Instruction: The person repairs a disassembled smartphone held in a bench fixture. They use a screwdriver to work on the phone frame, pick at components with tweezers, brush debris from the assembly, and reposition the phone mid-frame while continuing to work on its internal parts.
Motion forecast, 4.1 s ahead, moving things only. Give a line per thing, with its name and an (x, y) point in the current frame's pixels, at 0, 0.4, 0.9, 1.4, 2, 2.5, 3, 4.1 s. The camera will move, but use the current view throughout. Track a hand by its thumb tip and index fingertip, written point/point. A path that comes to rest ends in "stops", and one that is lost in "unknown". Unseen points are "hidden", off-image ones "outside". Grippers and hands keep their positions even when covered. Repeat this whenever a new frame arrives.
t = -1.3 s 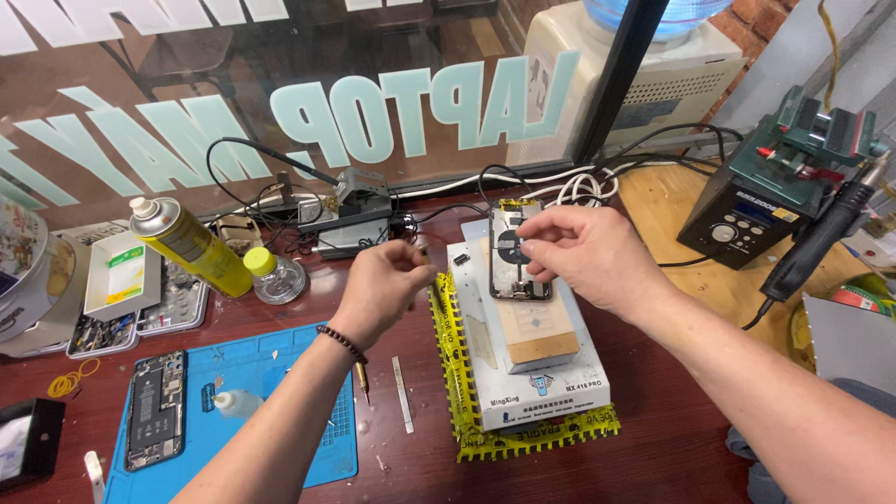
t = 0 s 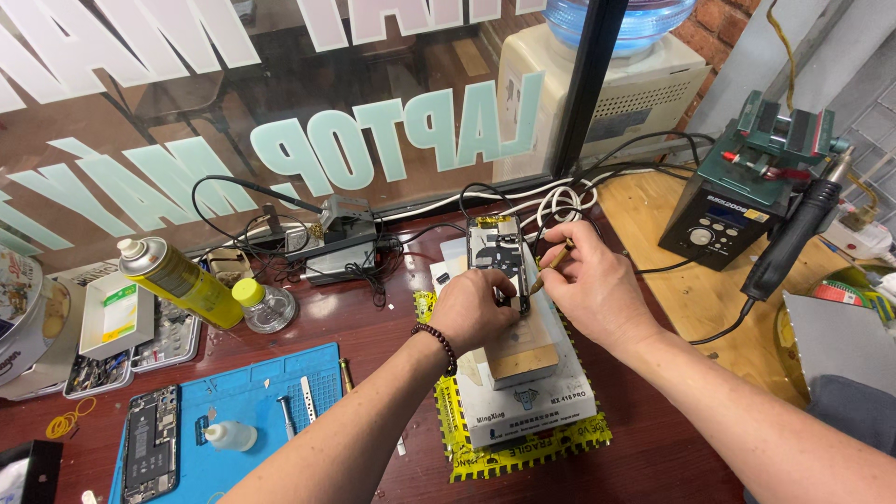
gold precision screwdriver: (552, 263) (523, 283) (521, 276) (519, 279) (521, 278) (521, 282) (547, 271) (571, 312)
right hand: (544, 272)/(552, 240) (523, 264)/(544, 266) (530, 269)/(523, 254) (526, 263)/(522, 256) (531, 271)/(513, 261) (531, 268)/(522, 266) (551, 267)/(540, 258) (561, 309)/(563, 305)

